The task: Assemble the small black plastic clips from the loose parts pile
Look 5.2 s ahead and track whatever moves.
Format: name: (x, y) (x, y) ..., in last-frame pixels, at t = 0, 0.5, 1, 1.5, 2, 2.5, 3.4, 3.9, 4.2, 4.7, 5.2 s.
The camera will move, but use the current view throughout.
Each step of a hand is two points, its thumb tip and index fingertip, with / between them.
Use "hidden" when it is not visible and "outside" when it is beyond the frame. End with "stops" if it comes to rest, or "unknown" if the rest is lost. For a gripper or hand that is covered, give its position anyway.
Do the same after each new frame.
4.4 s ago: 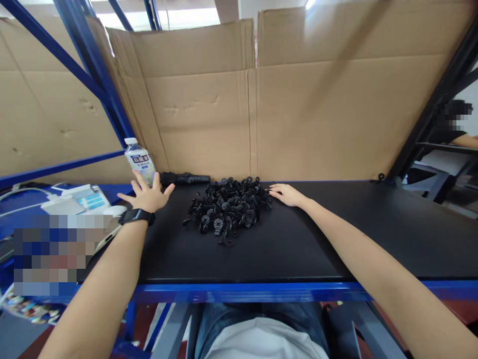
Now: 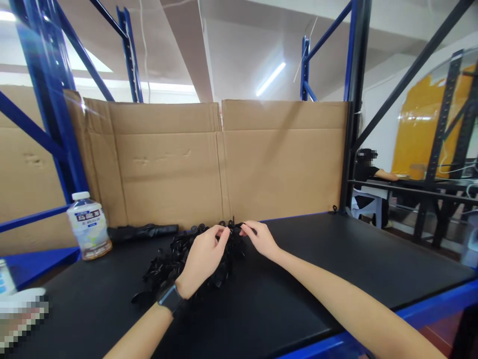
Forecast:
small black plastic clip: (236, 227) (233, 236) (234, 233) (240, 250) (239, 248) (244, 245) (258, 225) (243, 219) (245, 214) (236, 212) (219, 216)
left hand: (230, 225)/(231, 233) (233, 224)/(238, 251) (235, 230)/(234, 244) (238, 240)/(227, 255) (236, 240)/(231, 254) (238, 241)/(231, 256) (259, 257)/(260, 265) (250, 254)/(252, 266) (253, 257)/(257, 272) (256, 261)/(260, 275) (258, 262)/(262, 276)
right hand: (244, 224)/(239, 232) (242, 239)/(230, 235) (239, 232)/(240, 245) (239, 239)/(250, 256) (239, 239)/(244, 257) (241, 235)/(255, 255) (261, 219)/(263, 237) (248, 215)/(242, 228) (248, 210)/(244, 222) (239, 207)/(238, 216) (221, 211)/(223, 221)

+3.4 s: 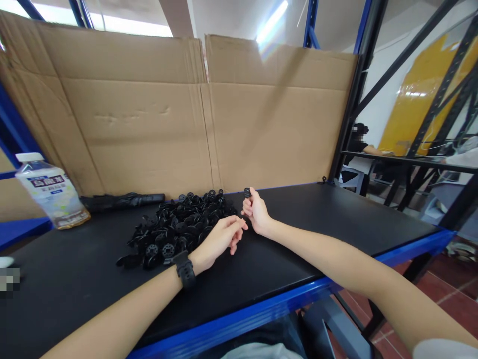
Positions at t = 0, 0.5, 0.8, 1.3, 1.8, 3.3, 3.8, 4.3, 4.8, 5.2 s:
small black plastic clip: (247, 193) (232, 189) (233, 184) (225, 183) (206, 187) (231, 186) (235, 209) (228, 216) stops
left hand: (248, 223)/(248, 230) (238, 220)/(240, 231) (242, 223)/(245, 236) (245, 226)/(248, 239) (246, 227)/(250, 239) (236, 220)/(242, 219) (224, 201)/(232, 223) (230, 206)/(221, 223) stops
right hand: (251, 188)/(252, 205) (237, 185)/(231, 198) (237, 181)/(233, 191) (227, 178)/(227, 187) (208, 182)/(211, 192) (234, 183)/(233, 195) (233, 198)/(242, 218) (227, 206)/(238, 218) stops

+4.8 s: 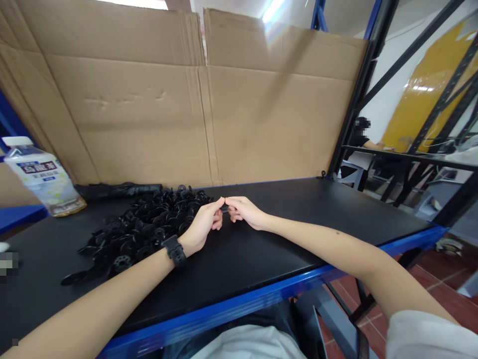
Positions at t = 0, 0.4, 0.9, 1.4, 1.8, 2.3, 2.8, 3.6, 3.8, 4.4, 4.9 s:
small black plastic clip: (225, 208) (225, 208) (226, 209) (227, 208) (227, 207) (229, 208) (230, 207) (232, 209) (230, 199) (283, 179) hidden
left hand: (228, 198)/(218, 215) (227, 198)/(217, 218) (227, 199)/(221, 215) (227, 199)/(219, 218) (227, 203)/(221, 220) (229, 203)/(218, 220) (230, 206)/(219, 223) (233, 207)/(220, 225) (229, 201)/(230, 219) (235, 202)/(238, 219) (239, 206)/(241, 222)
right hand: (224, 199)/(235, 210) (224, 198)/(234, 211) (224, 197)/(234, 213) (225, 197)/(238, 211) (225, 196)/(239, 211) (225, 197)/(238, 213) (225, 198)/(240, 213) (225, 200)/(241, 215) (231, 191)/(240, 207) (276, 178)/(276, 178) (267, 178)/(267, 177)

